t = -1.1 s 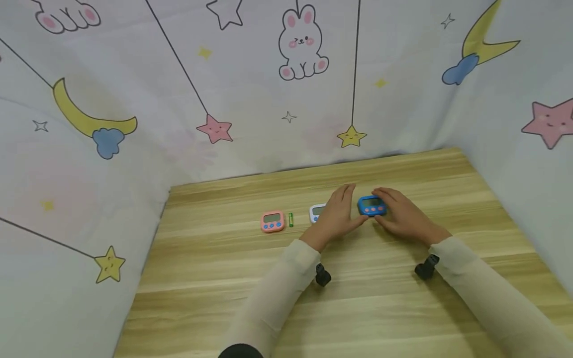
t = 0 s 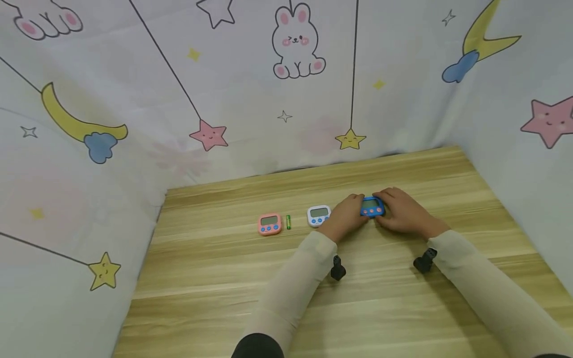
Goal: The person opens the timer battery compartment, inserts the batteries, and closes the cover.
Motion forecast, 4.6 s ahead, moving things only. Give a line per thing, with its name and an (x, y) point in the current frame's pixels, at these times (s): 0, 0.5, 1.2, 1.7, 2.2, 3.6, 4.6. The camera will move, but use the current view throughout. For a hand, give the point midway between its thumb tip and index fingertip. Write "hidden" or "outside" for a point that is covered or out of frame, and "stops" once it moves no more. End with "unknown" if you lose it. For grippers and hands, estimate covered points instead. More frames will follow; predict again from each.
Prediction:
blue digital timer: (372, 207) (372, 208) (356, 218) (333, 233) (328, 231) stops
left hand: (360, 205) (360, 205) (344, 214) (323, 229) (317, 231) stops
right hand: (368, 205) (367, 206) (355, 215) (337, 228) (333, 229) (333, 231) (334, 234)

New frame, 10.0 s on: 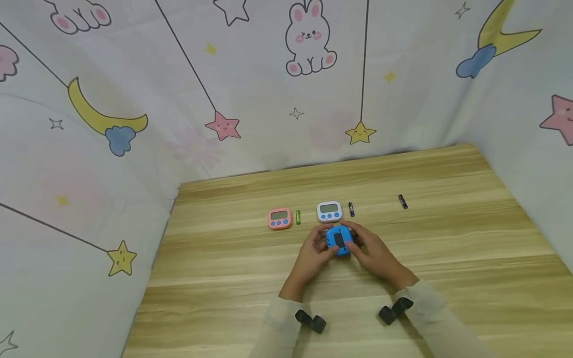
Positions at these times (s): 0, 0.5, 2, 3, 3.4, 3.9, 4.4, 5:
right hand: (338, 231) (337, 230) (340, 231) (344, 229) (344, 229) (348, 229) stops

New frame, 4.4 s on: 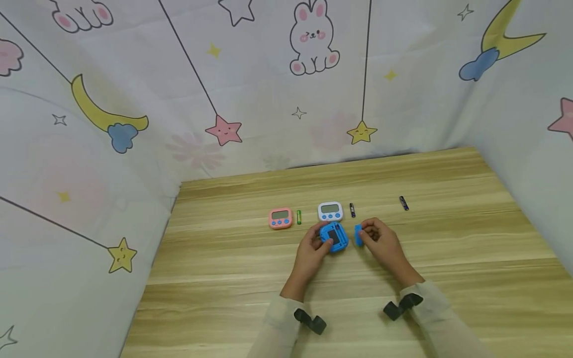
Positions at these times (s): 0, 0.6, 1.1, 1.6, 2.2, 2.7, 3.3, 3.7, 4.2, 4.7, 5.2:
right hand: (353, 227) (351, 227) (348, 229) (348, 230) (348, 230) (353, 223) (384, 206) (404, 197) (397, 196) stops

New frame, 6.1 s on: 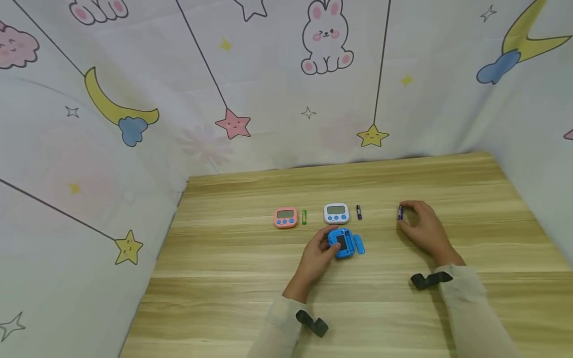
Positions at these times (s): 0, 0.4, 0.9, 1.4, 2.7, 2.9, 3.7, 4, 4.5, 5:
dark AAA battery: (400, 213) (383, 220) (372, 229) (359, 242) (351, 249) stops
right hand: (393, 211) (376, 220) (364, 229) (352, 240) (346, 249) (345, 249) stops

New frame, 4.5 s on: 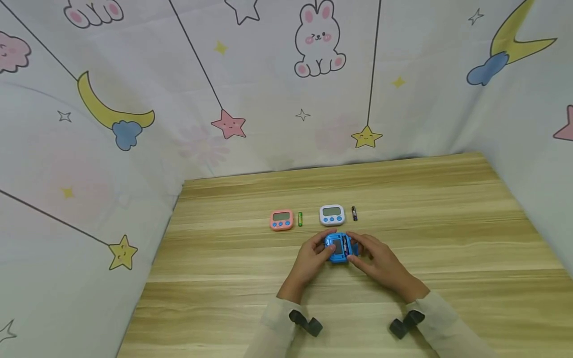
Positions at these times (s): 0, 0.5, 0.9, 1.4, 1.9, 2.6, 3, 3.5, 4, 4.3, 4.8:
right hand: (341, 245) (341, 245) (341, 244) (345, 245) (345, 246) (342, 246) (345, 242) (358, 232) (352, 239) (349, 241) (347, 242)

